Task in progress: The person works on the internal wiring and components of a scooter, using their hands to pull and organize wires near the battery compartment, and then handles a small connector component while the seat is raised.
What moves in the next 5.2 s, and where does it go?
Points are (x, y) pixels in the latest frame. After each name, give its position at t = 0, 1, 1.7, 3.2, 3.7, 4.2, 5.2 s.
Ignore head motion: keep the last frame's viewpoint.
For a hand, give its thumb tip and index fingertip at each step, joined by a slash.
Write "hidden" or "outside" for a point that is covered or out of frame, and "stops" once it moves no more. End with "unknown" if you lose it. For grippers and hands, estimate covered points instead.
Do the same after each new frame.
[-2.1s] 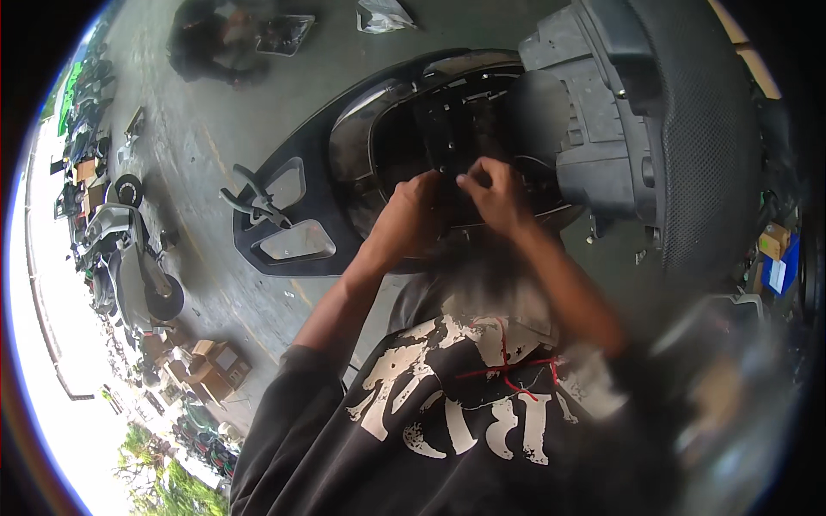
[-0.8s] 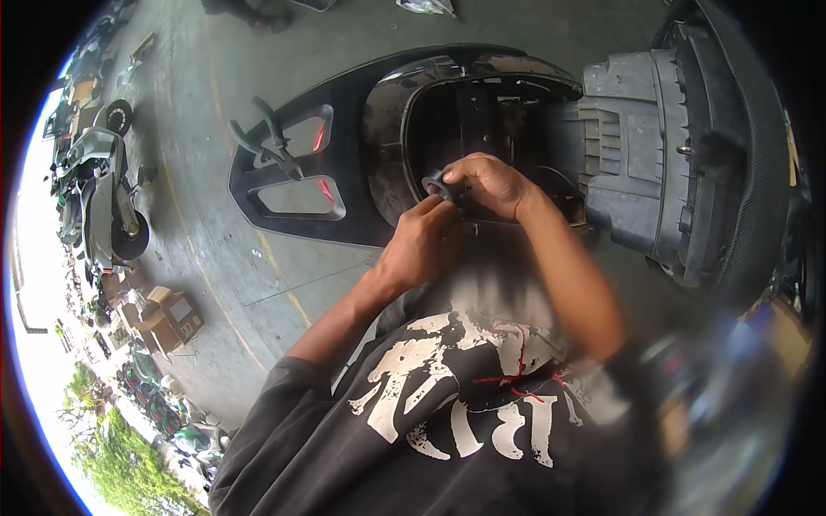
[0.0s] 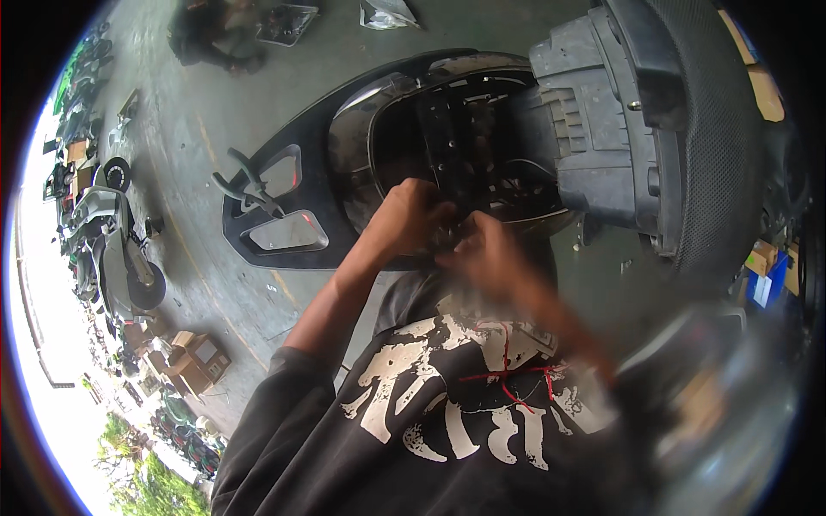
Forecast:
roll of black electrical tape: hidden (455, 236) (395, 220) (456, 217) (418, 226) (439, 231) (485, 243)
thin black scooter wire: (456, 224) (465, 252) hidden (464, 240) stops
left hand: (448, 208)/(440, 211) (461, 258)/(467, 242) (425, 254)/(429, 239) (459, 267)/(463, 247) (449, 266)/(460, 249) (444, 264)/(447, 253) (441, 231)/(442, 231)
right hand: (441, 258)/(462, 236) (475, 230)/(466, 243) (400, 194)/(399, 218) (480, 215)/(454, 212) (422, 202)/(421, 219) (409, 231)/(420, 235) (490, 252)/(491, 227)

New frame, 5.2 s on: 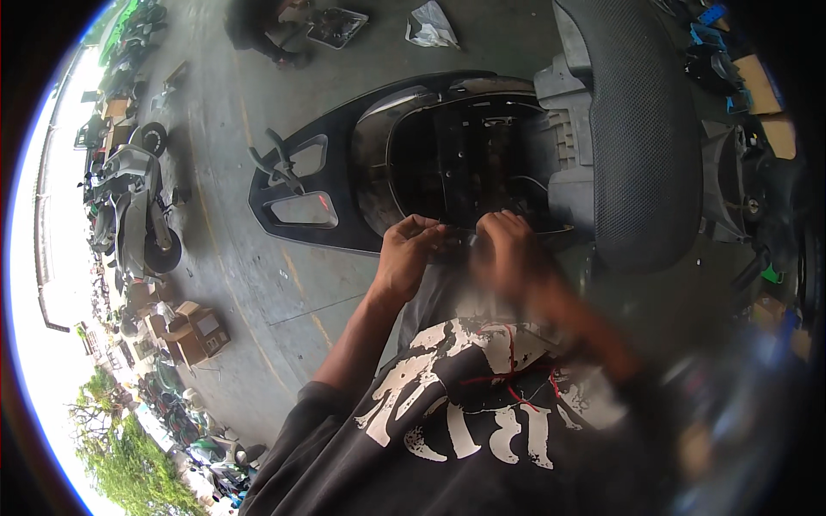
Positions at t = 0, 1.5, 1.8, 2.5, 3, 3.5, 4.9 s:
roll of black electrical tape: (478, 244) hidden hidden hidden (603, 329) (564, 263) (530, 202)
thin black scooter wire: (458, 237) (478, 255) (499, 251) (519, 248) (507, 247) (499, 211) hidden
left hand: (440, 228)/(441, 229) (469, 269)/(470, 263) (483, 281)/(485, 284) (512, 276)/(518, 275) (497, 275)/(501, 273) (487, 201)/(492, 211) (516, 118)/(516, 109)
right hand: (482, 254)/(485, 230) (480, 284)/(488, 261) (493, 294)/(504, 272) (504, 279)/(520, 278) (590, 326)/(593, 329) (551, 264)/(558, 259) (525, 210)/(533, 187)

